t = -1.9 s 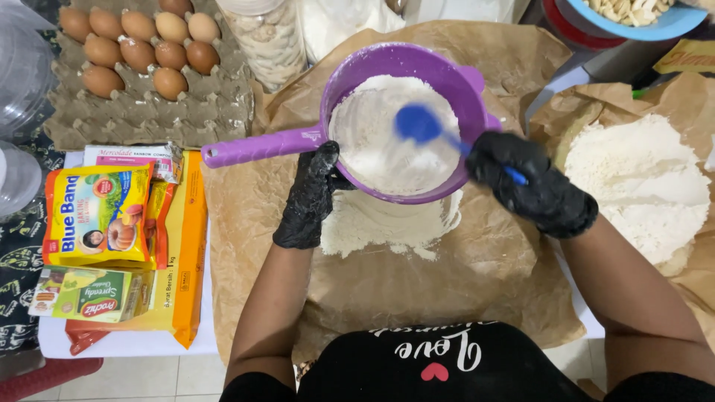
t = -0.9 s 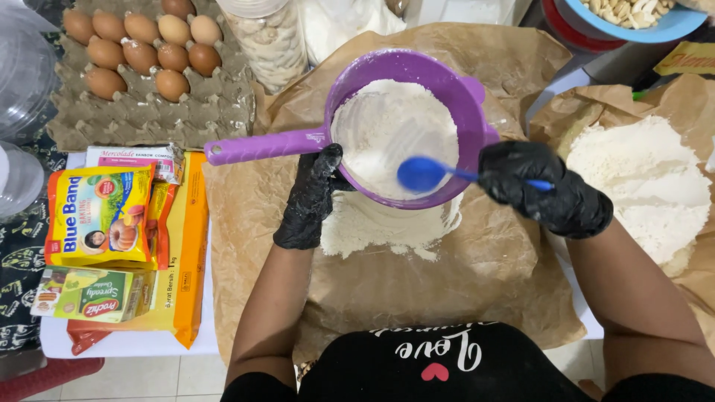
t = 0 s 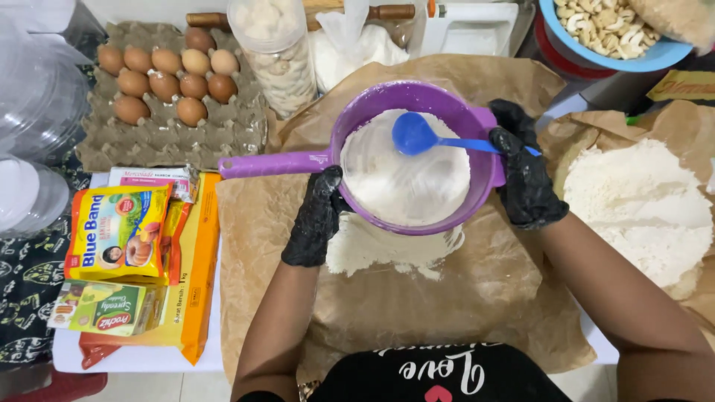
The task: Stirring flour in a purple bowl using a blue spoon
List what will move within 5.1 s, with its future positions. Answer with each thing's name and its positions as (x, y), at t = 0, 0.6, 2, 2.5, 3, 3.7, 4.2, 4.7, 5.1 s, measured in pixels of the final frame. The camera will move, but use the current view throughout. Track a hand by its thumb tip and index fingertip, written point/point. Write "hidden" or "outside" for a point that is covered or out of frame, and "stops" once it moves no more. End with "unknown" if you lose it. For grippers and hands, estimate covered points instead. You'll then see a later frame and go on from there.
purple sieve with handle: (411, 157) (417, 165) (417, 169) (418, 169) stops
left hand: (336, 170)/(340, 165) (339, 176)/(341, 170) (347, 155)/(350, 156) (355, 153)/(353, 159) (348, 154)/(338, 157) (346, 161)/(345, 151) (344, 162)/(345, 153) (345, 164)/(348, 178) (347, 152)/(353, 173)
right hand: (482, 127)/(477, 105) (480, 138)/(471, 141) (478, 130)/(467, 121) (477, 142)/(466, 125) (469, 184)/(460, 132) (478, 129)/(457, 122) (473, 128)/(455, 124) (480, 125)/(463, 127) (471, 127)/(454, 128)

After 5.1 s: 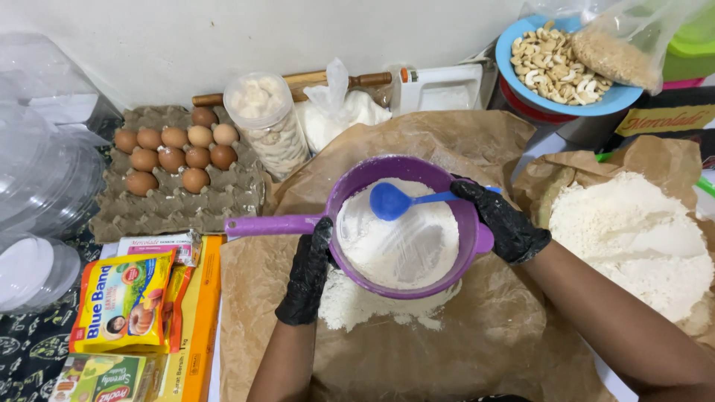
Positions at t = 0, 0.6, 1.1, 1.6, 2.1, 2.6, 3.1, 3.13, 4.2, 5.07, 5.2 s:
purple sieve with handle: (401, 226) (388, 230) (380, 220) (389, 225) (382, 210) (395, 220) (374, 201) (374, 200) (388, 212) (375, 197) (383, 204)
blue plastic spoon: (428, 199) (428, 203) (404, 206) (396, 200) (408, 253) (391, 226) (429, 240) (433, 232) (407, 270) (386, 257) (377, 239)
left hand: (332, 209)/(341, 228) (315, 232)/(317, 216) (324, 222)/(325, 230) (334, 226)/(332, 228) (326, 219)/(325, 214) (317, 221)/(326, 225) (317, 221)/(324, 225) (316, 220)/(324, 225) (324, 223)/(329, 219) (303, 217)/(309, 207) (317, 213)/(319, 211)
right hand: (446, 178)/(432, 179) (450, 195)/(452, 169) (429, 238)/(418, 228) (411, 260)/(396, 250) (457, 291)/(424, 270) (427, 256)/(400, 243) (477, 284)/(449, 262) (482, 280)/(457, 257) (444, 300)/(417, 290) (427, 282)/(409, 257) (408, 265)/(393, 240)

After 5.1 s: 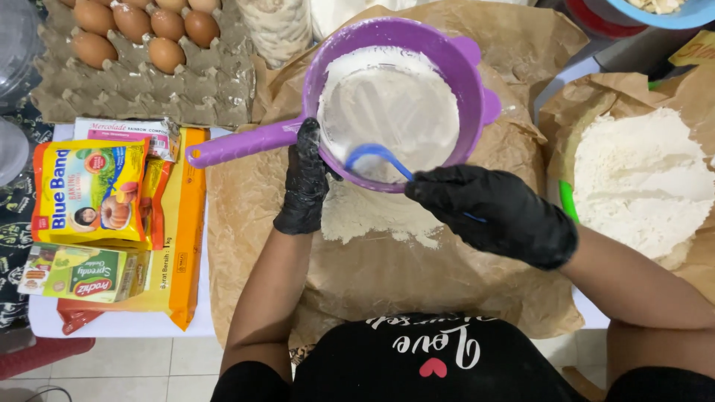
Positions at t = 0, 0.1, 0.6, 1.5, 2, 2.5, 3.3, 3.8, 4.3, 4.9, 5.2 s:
purple sieve with handle: (393, 105) (401, 114) (400, 118) (407, 131) (427, 148) (412, 134) (403, 124) (407, 128) (429, 128) (413, 123) (421, 135)
blue plastic spoon: (406, 173) (399, 152) (406, 129) (425, 185) (451, 113) (431, 188) (454, 153) (475, 146) (444, 149) (477, 113) (421, 179)
left hand: (309, 119)/(314, 108) (326, 117)/(325, 115) (320, 119)/(319, 110) (331, 123)/(336, 108) (348, 142)/(351, 124) (334, 134)/(337, 114) (333, 122)/(317, 114) (347, 129)/(324, 114) (367, 146)/(340, 128) (341, 131)/(329, 123) (359, 140)/(348, 135)
right hand: (447, 204)/(432, 176) (431, 184)/(417, 155) (440, 169)/(431, 153) (462, 206)/(442, 193) (465, 162)/(450, 141) (467, 217)/(439, 193) (462, 181)/(455, 160) (466, 183)/(466, 169) (461, 143)/(460, 141) (449, 188)/(445, 171) (449, 201)/(437, 179)

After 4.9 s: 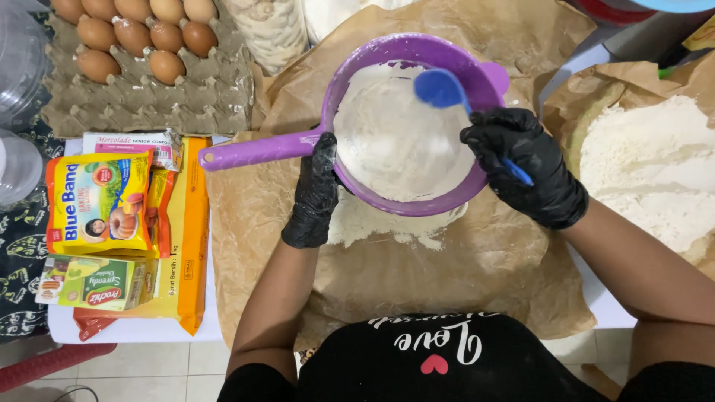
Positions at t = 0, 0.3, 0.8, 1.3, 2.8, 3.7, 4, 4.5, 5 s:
purple sieve with handle: (411, 124) (417, 137) (422, 139) (428, 143) (429, 154) (410, 141) (418, 144) (414, 127) (412, 128)
blue plastic spoon: (469, 114) (417, 182) (422, 167) (455, 124) (457, 118) (466, 190) (442, 193) (464, 141) (437, 167)
left hand: (338, 135)/(327, 127) (354, 144)/(345, 139) (354, 134)/(341, 129) (359, 148)/(349, 129) (353, 139)/(349, 123) (325, 138)/(334, 126) (353, 133)/(346, 129) (341, 126)/(339, 124) (339, 138)/(333, 125)
right hand: (444, 191)/(439, 174) (446, 203)/(433, 181) (456, 168)/(445, 149) (453, 186)/(436, 174) (463, 148)/(453, 132) (458, 234)/(457, 220) (468, 209)/(456, 216) (476, 155)/(473, 161) (451, 196)/(443, 194)

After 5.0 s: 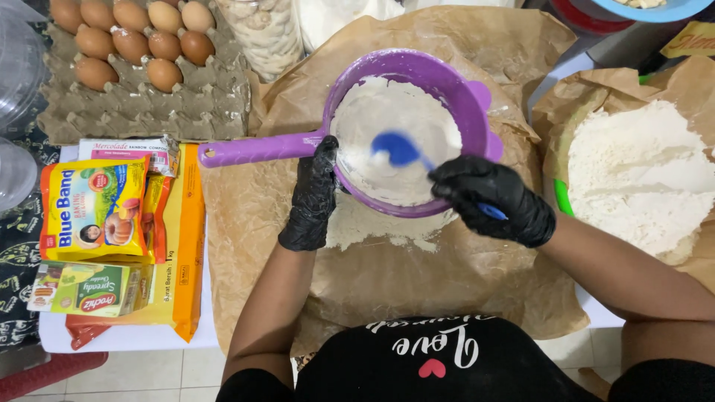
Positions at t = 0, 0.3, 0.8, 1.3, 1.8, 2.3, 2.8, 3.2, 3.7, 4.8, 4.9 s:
purple sieve with handle: (406, 132) (403, 128) (388, 123) (415, 163) (401, 132) (406, 118) (412, 136) (410, 133) (400, 124) (409, 145) (411, 150)
blue plastic spoon: (430, 168) (460, 129) (438, 182) (426, 138) (437, 185) (435, 137) (408, 168) (452, 122) (416, 175) (442, 137) (413, 179)
left hand: (335, 142)/(328, 130) (330, 131)/(331, 132) (319, 128)/(323, 126) (343, 150)/(350, 141) (346, 136)/(322, 121) (357, 140)/(333, 119) (351, 143)/(342, 131) (342, 137)/(338, 130) (340, 131)/(329, 124) (343, 136)/(336, 128) (350, 133)/(342, 123)
right hand: (445, 196)/(437, 194) (453, 178)/(451, 169) (457, 183)/(450, 173) (439, 177)/(424, 160) (444, 192)/(440, 193) (448, 150)/(444, 151) (440, 159)/(438, 148) (448, 162)/(449, 143) (433, 201)/(428, 191) (441, 206)/(432, 195) (431, 203)/(428, 196)

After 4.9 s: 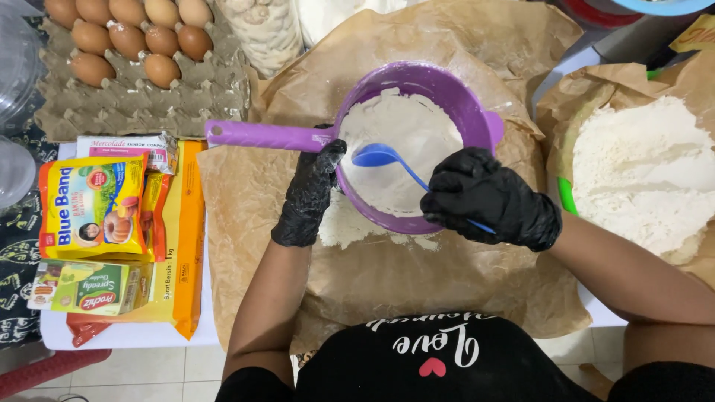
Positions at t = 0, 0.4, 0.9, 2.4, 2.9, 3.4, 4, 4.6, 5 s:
purple sieve with handle: (412, 146) (428, 173) (411, 143) (397, 122) (406, 121) (407, 129) (399, 125) (406, 132) (407, 132)
blue plastic spoon: (414, 176) (419, 163) (455, 157) (448, 173) (442, 142) (451, 136) (442, 142) (437, 135) (440, 125)
left hand: (350, 130)/(342, 119) (365, 143)/(365, 137) (336, 146)/(332, 125) (351, 128)/(325, 113) (338, 130)/(327, 120) (347, 128)/(331, 116) (329, 130)/(325, 118) (334, 117)/(333, 126) (333, 135)/(333, 119)
right hand: (433, 201)/(430, 194) (424, 199)/(427, 183) (475, 199)/(455, 193) (454, 212)/(437, 183) (459, 147)/(441, 149) (454, 152)/(447, 141) (460, 159)/(442, 149) (449, 172)/(443, 154) (447, 160)/(440, 150)

